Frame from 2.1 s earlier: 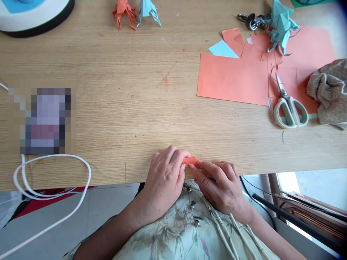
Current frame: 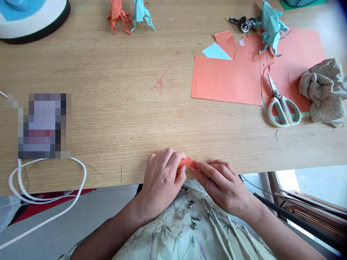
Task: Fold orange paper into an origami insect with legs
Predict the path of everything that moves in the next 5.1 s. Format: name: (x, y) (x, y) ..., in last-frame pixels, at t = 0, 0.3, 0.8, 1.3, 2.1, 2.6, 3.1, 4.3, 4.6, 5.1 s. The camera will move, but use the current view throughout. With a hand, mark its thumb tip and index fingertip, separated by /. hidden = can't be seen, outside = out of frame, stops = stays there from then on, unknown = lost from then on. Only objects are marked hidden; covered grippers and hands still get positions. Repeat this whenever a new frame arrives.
partly folded orange origami paper: (187, 162) (187, 162) (188, 162) (188, 162) (183, 155) (191, 152) (192, 160) (185, 161) stops
left hand: (179, 163)/(184, 160) (179, 163)/(184, 160) (180, 164)/(184, 160) (180, 163)/(184, 160) (172, 167)/(186, 165) (193, 180)/(193, 166) (181, 178)/(189, 173) (177, 170)/(184, 167) (177, 171)/(184, 167) (179, 168)/(183, 167)
right hand: (204, 181)/(191, 170) (206, 181)/(194, 171) (209, 179)/(200, 172) (211, 178)/(201, 172) (194, 169)/(184, 162) (203, 172)/(192, 162) (190, 180)/(187, 165) (194, 171)/(186, 166) (194, 172)/(187, 168) (190, 167)/(186, 165)

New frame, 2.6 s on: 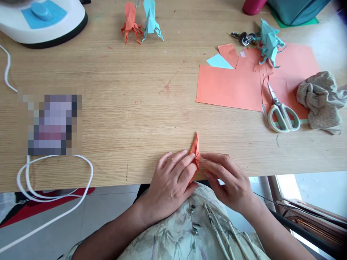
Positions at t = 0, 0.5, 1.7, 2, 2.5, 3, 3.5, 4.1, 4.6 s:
partly folded orange origami paper: (196, 154) (197, 162) (190, 162) (190, 162) (190, 161) (190, 162) (186, 163) stops
left hand: (197, 181)/(198, 168) (186, 179)/(195, 174) (182, 171)/(189, 168) (182, 172)/(189, 169) (184, 170)/(188, 168) (181, 171)/(189, 168) (177, 170)/(179, 170) (168, 170)/(173, 170) (167, 167)/(171, 171)
right hand: (208, 173)/(198, 163) (195, 181)/(192, 166) (199, 173)/(191, 167) (199, 173)/(192, 169) (195, 168)/(191, 166) (194, 171)/(189, 171) (189, 168)/(189, 169) stops

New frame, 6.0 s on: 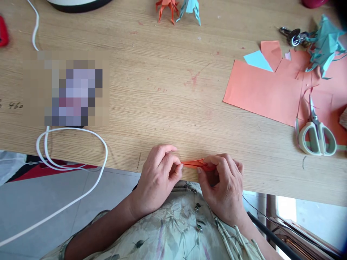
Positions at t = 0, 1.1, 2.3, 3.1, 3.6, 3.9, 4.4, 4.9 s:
left hand: (177, 162)/(179, 166) (179, 172)/(191, 162) (185, 189)/(193, 168) (188, 189)/(196, 168) (189, 188)/(196, 167) stops
right hand: (202, 167)/(204, 165) (201, 166)/(201, 160) (202, 166)/(197, 167) (216, 181)/(203, 176) (212, 181)/(201, 174) (210, 180)/(201, 173) stops

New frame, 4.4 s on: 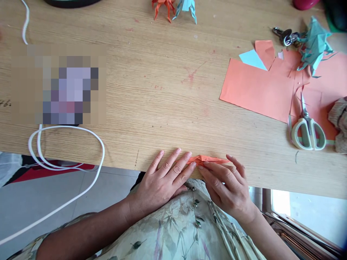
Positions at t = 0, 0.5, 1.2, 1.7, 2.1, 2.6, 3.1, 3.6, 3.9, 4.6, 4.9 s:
left hand: (190, 187)/(195, 164) (189, 187)/(195, 164) (189, 191)/(197, 164) (189, 192)/(194, 163) (190, 193)/(192, 163) (186, 189)/(189, 163) (179, 181)/(183, 162) (172, 179)/(179, 161) (173, 182)/(180, 162) (171, 179)/(178, 161) (175, 185)/(183, 160)
right hand: (208, 176)/(200, 170) (207, 176)/(199, 170) (207, 175)/(199, 169) (207, 178)/(197, 169) (197, 177)/(194, 161) stops

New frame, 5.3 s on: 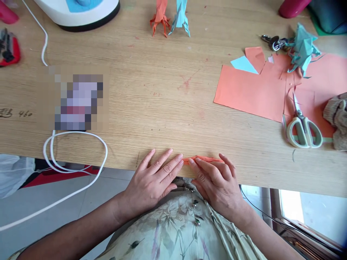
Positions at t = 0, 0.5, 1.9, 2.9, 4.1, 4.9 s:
partly folded orange origami paper: (197, 159) (196, 158) (199, 161) (191, 84) (188, 93) (199, 108)
left hand: (178, 183)/(184, 164) (180, 185)/(185, 163) (191, 162)/(189, 162) (211, 93)/(193, 100) (203, 97)/(192, 100) (211, 112)/(199, 112)
right hand: (194, 177)/(190, 162) (196, 179)/(191, 166) (206, 167)/(205, 155) (201, 102)/(199, 118) (191, 121)/(200, 128) (199, 106)/(203, 116)

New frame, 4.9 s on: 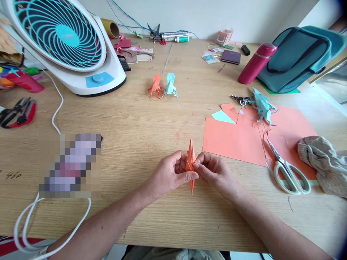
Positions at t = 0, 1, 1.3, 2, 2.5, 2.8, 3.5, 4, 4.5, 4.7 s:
partly folded orange origami paper: (191, 165) (189, 168) (189, 170) (191, 171) (191, 168) (192, 170) (187, 160) (185, 159) (189, 159) (188, 160)
left hand: (202, 173)/(192, 167) (196, 170)/(189, 173) (195, 172)/(187, 175) (194, 174)/(181, 179) (195, 171)/(191, 179) (197, 173)/(189, 181) (194, 162)/(185, 169) (190, 160)/(182, 169) (198, 170)/(189, 169) (198, 171)/(188, 170)
right hand: (191, 165)/(196, 170) (192, 165)/(195, 170) (195, 161)/(194, 164) (196, 164)/(202, 166) (200, 160)/(203, 163) (201, 159)/(203, 163) (185, 171)/(190, 180) (182, 177)/(192, 185) stops

